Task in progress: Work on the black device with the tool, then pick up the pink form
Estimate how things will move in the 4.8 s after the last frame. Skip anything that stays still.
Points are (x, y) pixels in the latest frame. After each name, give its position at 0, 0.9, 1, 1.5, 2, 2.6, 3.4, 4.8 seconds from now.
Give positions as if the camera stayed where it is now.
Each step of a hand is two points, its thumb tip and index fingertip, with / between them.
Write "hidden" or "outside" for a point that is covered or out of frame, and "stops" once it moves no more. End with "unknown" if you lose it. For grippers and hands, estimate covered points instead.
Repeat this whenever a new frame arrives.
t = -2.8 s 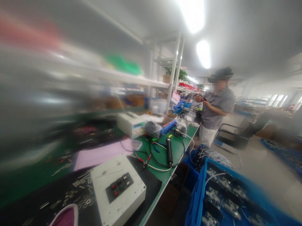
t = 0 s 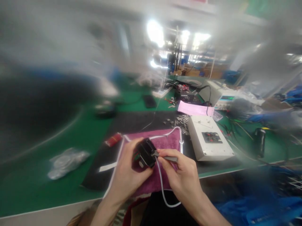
black device with white cable: (146, 153) (150, 150) (151, 151) (152, 152) stops
flat gray metal wrench: (167, 158) (178, 151) (177, 156) (173, 159) (175, 160) (176, 156) (172, 151) (172, 162)
left hand: (149, 162)/(143, 141) (151, 160)/(149, 137) (151, 162)/(150, 138) (152, 165)/(149, 140) (151, 165)/(150, 141) (152, 166)/(151, 141) (150, 168)/(148, 143) (151, 166)/(149, 141)
right hand: (162, 160)/(159, 156) (175, 152)/(173, 148) (174, 158)/(172, 151) (171, 163)/(168, 156) (170, 162)/(167, 156) (171, 158)/(170, 154) (171, 150)/(170, 149) (166, 164)/(164, 158)

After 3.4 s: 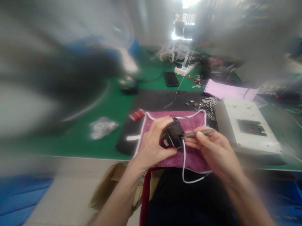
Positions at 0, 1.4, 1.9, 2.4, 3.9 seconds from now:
flat gray metal wrench: (198, 134) (200, 145) (198, 133) (197, 147) (199, 146)
right hand: (198, 133)/(196, 132) (193, 146)/(190, 140) (199, 131)/(196, 130) (192, 149)/(188, 140) (192, 148)/(190, 141)

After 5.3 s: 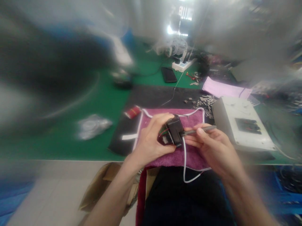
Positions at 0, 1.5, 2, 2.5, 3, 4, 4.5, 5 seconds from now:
black device with white cable: (173, 131) (174, 132) (175, 134) (174, 132) (175, 130) (182, 115) stops
flat gray metal wrench: (199, 131) (202, 146) (202, 148) (203, 142) (205, 133) (195, 133) stops
pink paper form sheets: (227, 89) (227, 89) (227, 89) (227, 89) (227, 89) (233, 89) (241, 71) outside
left hand: (171, 144)/(173, 118) (171, 145)/(174, 119) (173, 146)/(176, 120) (172, 145)/(176, 120) (171, 142)/(177, 117) (209, 93)/(213, 79) (222, 65)/(217, 63) (295, 79)/(280, 79)
right hand: (197, 129)/(195, 128) (193, 148)/(192, 140) (194, 149)/(192, 142) (196, 144)/(195, 139) (207, 132)/(202, 130) unknown

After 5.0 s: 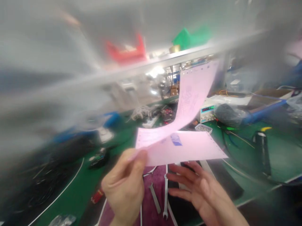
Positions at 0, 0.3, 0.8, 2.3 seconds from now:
pink paper form sheets: (179, 138) (207, 147) (230, 152) outside
left hand: (144, 154)/(142, 154) (168, 161)/(166, 160) (188, 141)/(190, 141) (256, 145)/(253, 144)
right hand: (199, 176)/(184, 161) (220, 156)/(215, 156) (256, 155)/(249, 156) outside

